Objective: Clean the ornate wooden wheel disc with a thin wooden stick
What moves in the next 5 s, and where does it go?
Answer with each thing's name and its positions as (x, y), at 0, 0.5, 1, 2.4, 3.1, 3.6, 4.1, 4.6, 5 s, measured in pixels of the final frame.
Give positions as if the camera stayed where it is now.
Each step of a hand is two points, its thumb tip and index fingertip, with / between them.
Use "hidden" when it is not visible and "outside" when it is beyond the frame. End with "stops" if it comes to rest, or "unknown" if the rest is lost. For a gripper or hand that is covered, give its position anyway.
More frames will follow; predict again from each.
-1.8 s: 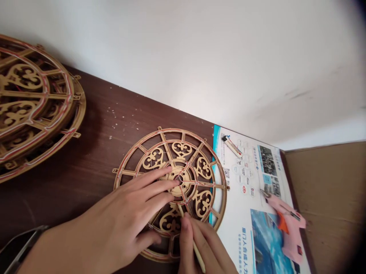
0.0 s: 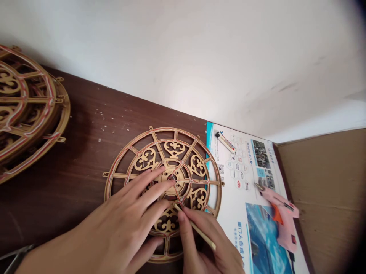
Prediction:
thin wooden stick: (195, 227) (198, 223) (198, 219) (199, 218) (204, 220) (202, 217) (211, 219) (209, 219) (206, 218)
left hand: (151, 226)/(177, 202) (153, 223)/(176, 200) (154, 223)/(177, 200) (157, 224)/(178, 200) (155, 223)/(180, 198) (153, 224)/(178, 197) (155, 206)/(171, 200) (152, 206)/(159, 215) (156, 204)/(164, 204)
right hand: (186, 211)/(184, 214) (186, 215)/(187, 213) (189, 211)/(188, 210) (189, 209)/(190, 210) (194, 209)/(194, 212) (192, 207)/(193, 209) (198, 211)/(201, 208) (197, 211)/(200, 208) (195, 208)/(196, 208)

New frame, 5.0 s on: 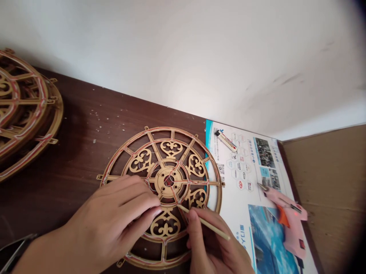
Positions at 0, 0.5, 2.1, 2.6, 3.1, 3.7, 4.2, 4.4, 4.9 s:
thin wooden stick: (204, 221) (198, 223) hidden (211, 227) (199, 225) (214, 229) (207, 223) (204, 226) (192, 202)
right hand: (192, 211)/(193, 211) (189, 210)/(186, 212) unknown

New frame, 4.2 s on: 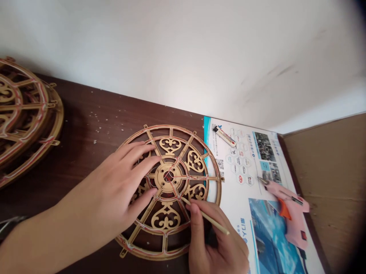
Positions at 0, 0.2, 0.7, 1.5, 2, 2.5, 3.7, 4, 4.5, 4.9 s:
thin wooden stick: (205, 215) (202, 218) (190, 196) (197, 184) (199, 183) (194, 183) (188, 190) (186, 192) (190, 188) (197, 183)
left hand: (156, 181)/(165, 158) (166, 181)/(170, 155) (172, 179)/(172, 147) (174, 186)/(176, 147) (172, 183)/(175, 148) (170, 169)/(174, 149) (168, 189)/(174, 148) (174, 194)/(174, 149) (174, 188)/(175, 150) (174, 187)/(175, 151)
right hand: (197, 204)/(192, 206) (194, 206)/(187, 208) (183, 193)/(180, 205) (187, 183)/(187, 196) (189, 183)/(187, 193) (182, 180)/(183, 197) (177, 190)/(173, 196) (175, 191)/(179, 207) (180, 187)/(181, 206) (189, 180)/(188, 198)

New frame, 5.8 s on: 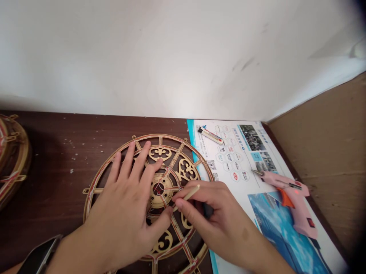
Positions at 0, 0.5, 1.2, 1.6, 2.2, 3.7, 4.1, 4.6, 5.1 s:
thin wooden stick: (186, 198) (189, 195) (187, 199) (186, 203) (187, 204) (188, 201) (187, 201) (187, 201) (193, 205)
left hand: (169, 200)/(162, 165) (167, 200)/(163, 166) (164, 196)/(163, 163) (162, 195)/(164, 164) (157, 201)/(163, 164) (151, 230)/(169, 219) (157, 233)/(168, 212) (153, 232)/(170, 212) (152, 235)/(163, 197)
right hand: (177, 199)/(176, 215) (179, 193)/(181, 211) (175, 200)/(174, 215) (175, 205)/(171, 218) (175, 207)/(169, 219) (177, 203)/(172, 216) (177, 202)/(174, 218) (177, 203)/(173, 220) (180, 211)/(180, 224)

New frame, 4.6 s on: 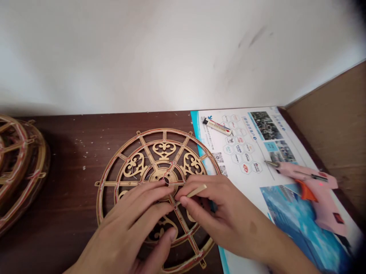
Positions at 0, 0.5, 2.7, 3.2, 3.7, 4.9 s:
thin wooden stick: (192, 194) (197, 199) (187, 206) (188, 204) (193, 200) (180, 211)
left hand: (160, 223)/(175, 205) (159, 225)/(168, 190) (142, 271)/(154, 270) (157, 238)/(171, 212) (152, 255)/(164, 193) (158, 223)/(143, 168)
right hand: (181, 197)/(178, 213) (184, 204)/(184, 217) (175, 205)/(177, 220) (176, 203)/(176, 218) (180, 195)/(174, 208) (173, 203)/(163, 212)

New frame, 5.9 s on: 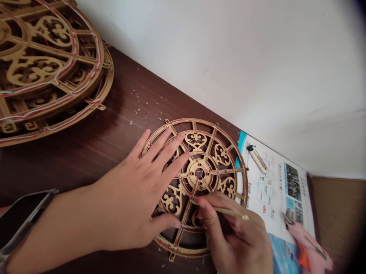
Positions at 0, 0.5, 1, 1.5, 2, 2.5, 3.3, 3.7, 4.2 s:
thin wooden stick: (220, 209) (216, 201) (216, 202) (216, 203) (216, 205) (234, 214) (220, 219) (218, 212) (216, 211)
right hand: (203, 198)/(194, 208) (200, 194)/(199, 218) (200, 195)/(200, 219) (199, 196)/(198, 222) (201, 199)/(193, 215) (222, 204)/(208, 212) (202, 208)/(196, 212) (203, 198)/(194, 209) (201, 199)/(193, 217)

